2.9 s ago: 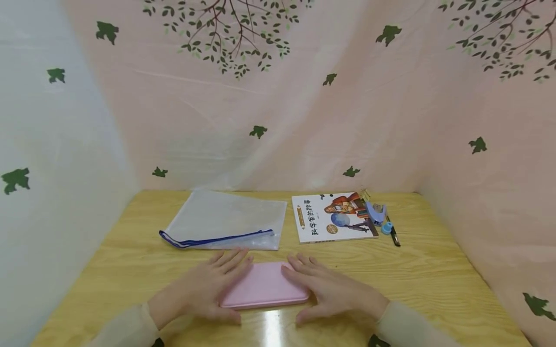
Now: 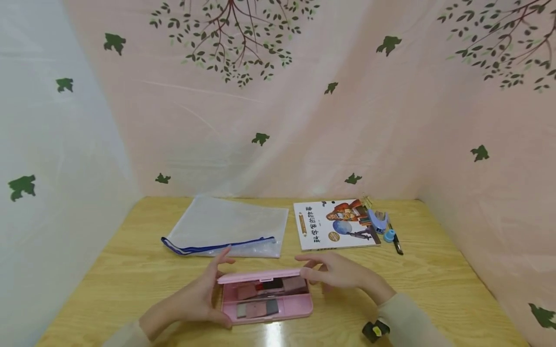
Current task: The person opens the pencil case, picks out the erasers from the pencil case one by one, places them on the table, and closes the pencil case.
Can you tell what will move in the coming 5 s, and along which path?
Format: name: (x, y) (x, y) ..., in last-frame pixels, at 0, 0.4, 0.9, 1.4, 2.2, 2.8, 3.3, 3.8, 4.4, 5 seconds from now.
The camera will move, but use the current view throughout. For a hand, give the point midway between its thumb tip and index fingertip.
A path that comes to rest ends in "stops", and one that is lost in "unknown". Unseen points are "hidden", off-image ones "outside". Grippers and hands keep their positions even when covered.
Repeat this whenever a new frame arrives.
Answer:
pink pencil case: (266, 297) (266, 287) (265, 285) (266, 281) stops
white eraser: (294, 283) (294, 283) (294, 283) (294, 283) (291, 283) (292, 285) (294, 286) (296, 287) (331, 271) (343, 266)
right hand: (300, 264) (306, 251) (306, 251) (298, 282) (281, 284) (287, 286) (298, 286) (298, 288) (335, 266) (345, 262)

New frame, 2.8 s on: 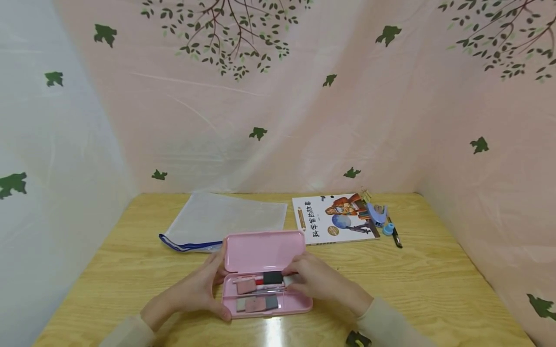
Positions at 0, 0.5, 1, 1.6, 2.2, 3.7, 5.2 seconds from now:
white eraser: (291, 280) (293, 282) (295, 283) (330, 266) (343, 261) stops
right hand: (286, 282) (297, 281) (297, 283) (334, 261) (344, 257) (272, 283) (275, 281)

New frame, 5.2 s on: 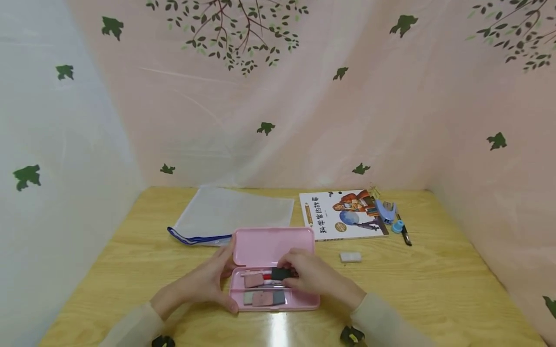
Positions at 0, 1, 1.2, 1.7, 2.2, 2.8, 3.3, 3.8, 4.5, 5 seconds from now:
black eraser: (281, 274) (318, 263) (347, 256) (383, 255) (382, 259) stops
right hand: (281, 277) (319, 265) (346, 257) (384, 256) (381, 259) (372, 252) (319, 263) (268, 267) (258, 281) (257, 282)

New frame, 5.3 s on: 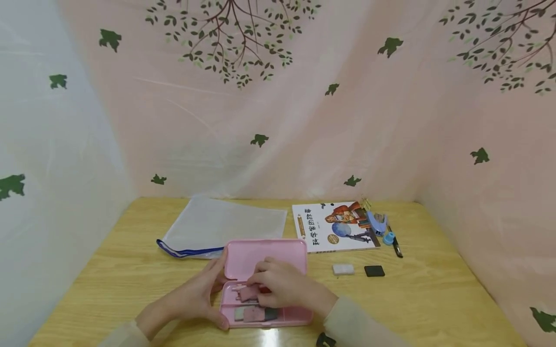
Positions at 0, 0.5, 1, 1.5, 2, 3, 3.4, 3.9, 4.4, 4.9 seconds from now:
pink eraser: (248, 293) (291, 278) (342, 272) (383, 264) (404, 272) stops
right hand: (254, 291) (296, 280) (346, 275) (387, 268) (407, 273) (397, 260) (355, 261) (313, 273) (276, 301) (261, 310)

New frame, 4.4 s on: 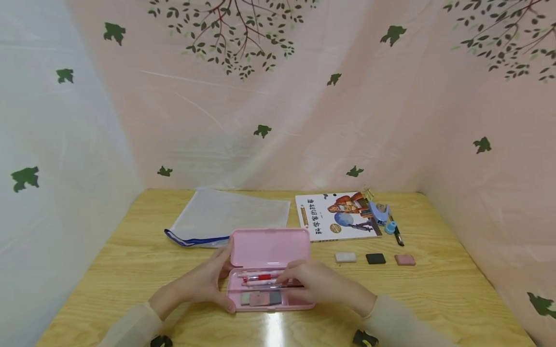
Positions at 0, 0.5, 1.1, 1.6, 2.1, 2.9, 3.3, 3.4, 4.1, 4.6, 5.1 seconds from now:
pink eraser: (259, 299) (259, 299) (259, 299) (261, 298) (268, 299) (345, 284) (353, 282) stops
right hand: (281, 289) (266, 297) (264, 301) (261, 304) (274, 298) (353, 279) (360, 278) (359, 278) (359, 274) (337, 269) (290, 288)

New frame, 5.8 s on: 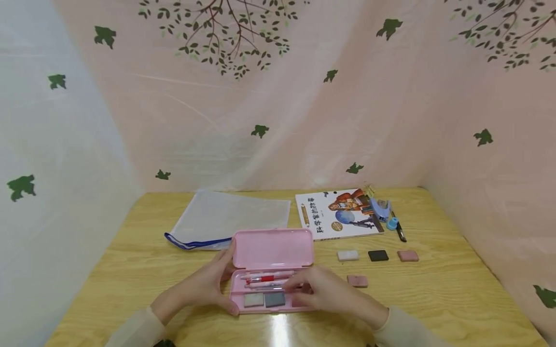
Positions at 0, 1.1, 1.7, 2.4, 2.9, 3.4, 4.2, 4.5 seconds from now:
dark gray eraser: (275, 299) (272, 302) (271, 301) (271, 300) (314, 281) (375, 271) (389, 279) (389, 280)
right hand: (287, 295) (278, 304) (277, 304) (276, 298) (322, 278) (383, 267) (395, 275) (391, 266)

